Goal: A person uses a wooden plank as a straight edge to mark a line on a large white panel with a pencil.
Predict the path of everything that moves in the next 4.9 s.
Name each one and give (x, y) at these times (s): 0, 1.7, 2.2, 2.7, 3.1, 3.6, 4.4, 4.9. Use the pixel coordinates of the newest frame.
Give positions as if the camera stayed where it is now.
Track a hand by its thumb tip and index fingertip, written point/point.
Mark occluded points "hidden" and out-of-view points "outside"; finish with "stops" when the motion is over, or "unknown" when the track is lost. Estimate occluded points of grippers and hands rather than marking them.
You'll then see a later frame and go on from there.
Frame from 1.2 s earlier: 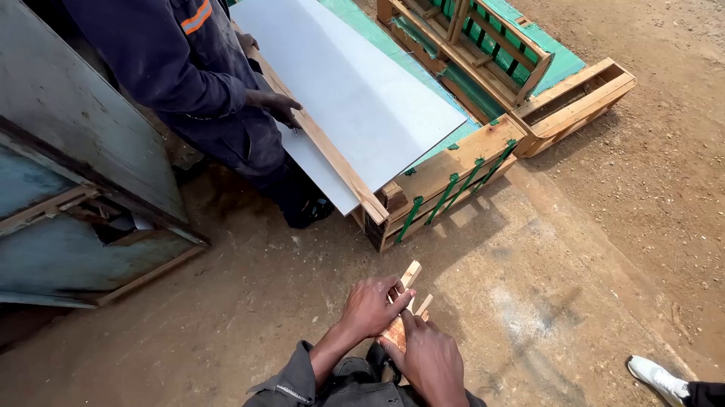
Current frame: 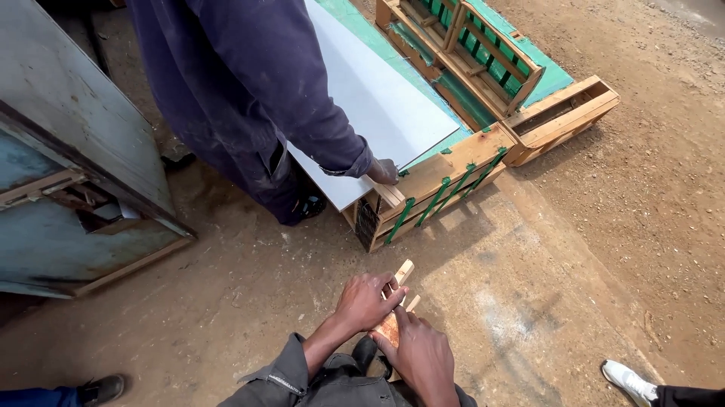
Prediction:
shaped wooden boards: (392, 314) (333, 304) (340, 300) (341, 301) (347, 300) stops
left hand: (406, 289)/(390, 296) (330, 273)/(325, 287) (332, 271)/(328, 283) (332, 273)/(327, 286) (336, 274)/(333, 285) stops

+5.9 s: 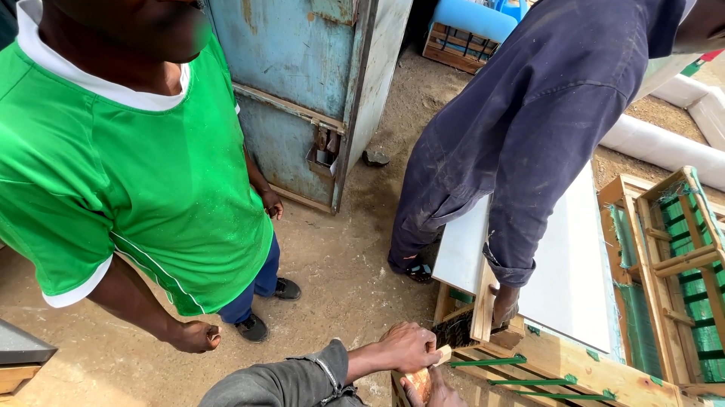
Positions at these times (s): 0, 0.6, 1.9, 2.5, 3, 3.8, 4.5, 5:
shaped wooden boards: (420, 379) (433, 386) (471, 397) outside outside outside outside outside
left hand: (441, 352)/(426, 358) (461, 362)/(443, 366) (495, 379)/(477, 382) outside outside outside outside outside
right hand: (405, 378)/(430, 366) (416, 384)/(448, 364) outside outside outside outside outside outside

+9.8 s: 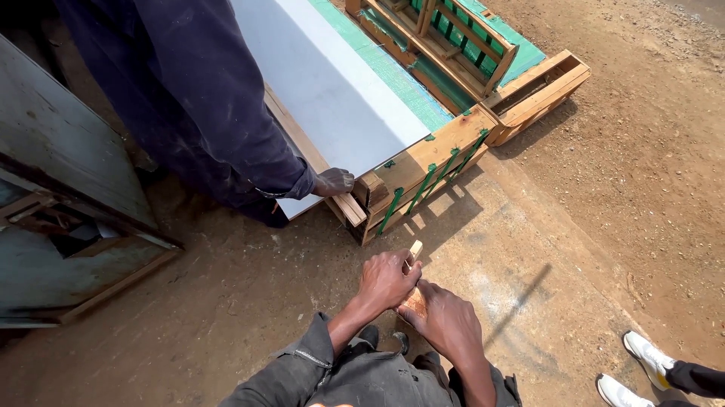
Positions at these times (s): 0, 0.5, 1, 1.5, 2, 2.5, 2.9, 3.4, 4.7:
shaped wooden boards: (413, 297) (415, 298) (416, 298) (437, 303) (473, 326) (498, 326) (505, 332) (517, 335) (535, 344)
left hand: (417, 264)/(407, 272) (417, 266)/(408, 272) (417, 266)/(406, 274) (433, 271)/(426, 283) (473, 297)/(464, 306) (517, 304)/(501, 312) (514, 301)/(501, 309) (519, 302)/(503, 306) (527, 314)/(515, 320)
right hand: (398, 308)/(421, 292) (399, 310)/(420, 292) (402, 312)/(420, 288) (424, 322)/(442, 300) (463, 351)/(463, 317) (490, 323)/(474, 303) (492, 335)/(483, 306) (510, 358)/(501, 312) (524, 382)/(532, 349)

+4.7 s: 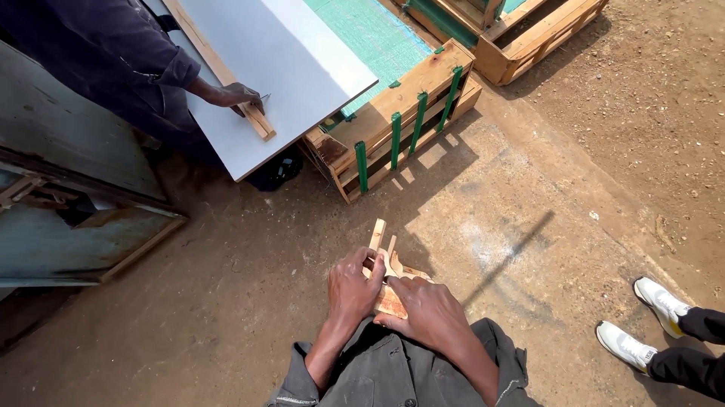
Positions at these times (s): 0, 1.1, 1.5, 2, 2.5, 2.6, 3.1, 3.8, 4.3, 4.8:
shaped wooden boards: (392, 285) (398, 283) (396, 275) (382, 280) (388, 270) (388, 272) (388, 278) (374, 285) (366, 296) (371, 299)
left hand: (379, 256)/(376, 263) (361, 282)/(364, 281) (357, 271)/(360, 279) (367, 246)/(368, 255) (377, 227)/(375, 240) (377, 228)/(376, 241) (374, 235)/(373, 249) (358, 251)/(358, 264) (347, 260)/(348, 271) (353, 265)/(353, 276)
right hand: (376, 319)/(395, 290) (379, 353)/(380, 307) (373, 340)/(378, 300) (377, 313)/(385, 281) (388, 292)/(394, 260) (387, 293)/(394, 258) (384, 299)/(394, 269) (372, 317)/(376, 284) (365, 326)/(371, 294) (368, 331)/(375, 302)

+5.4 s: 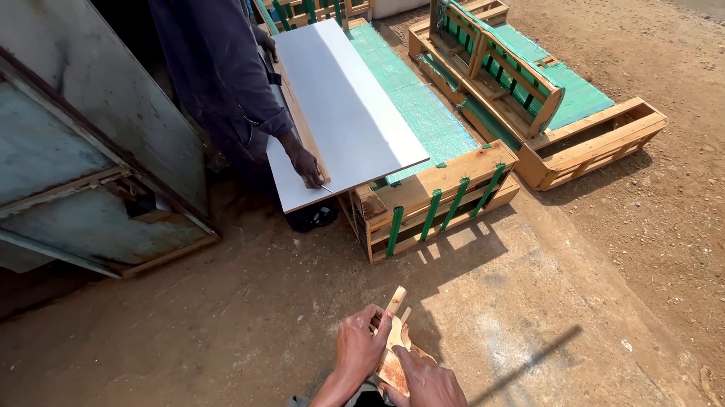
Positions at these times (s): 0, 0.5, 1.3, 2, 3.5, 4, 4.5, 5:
shaped wooden boards: (394, 349) (397, 345) (395, 338) stops
left hand: (389, 312)/(383, 326) (391, 308)/(386, 322) (391, 300)/(387, 312) stops
right hand: (386, 384)/(395, 352) (377, 378)/(395, 344) (382, 371)/(397, 343) (386, 367)/(399, 337) stops

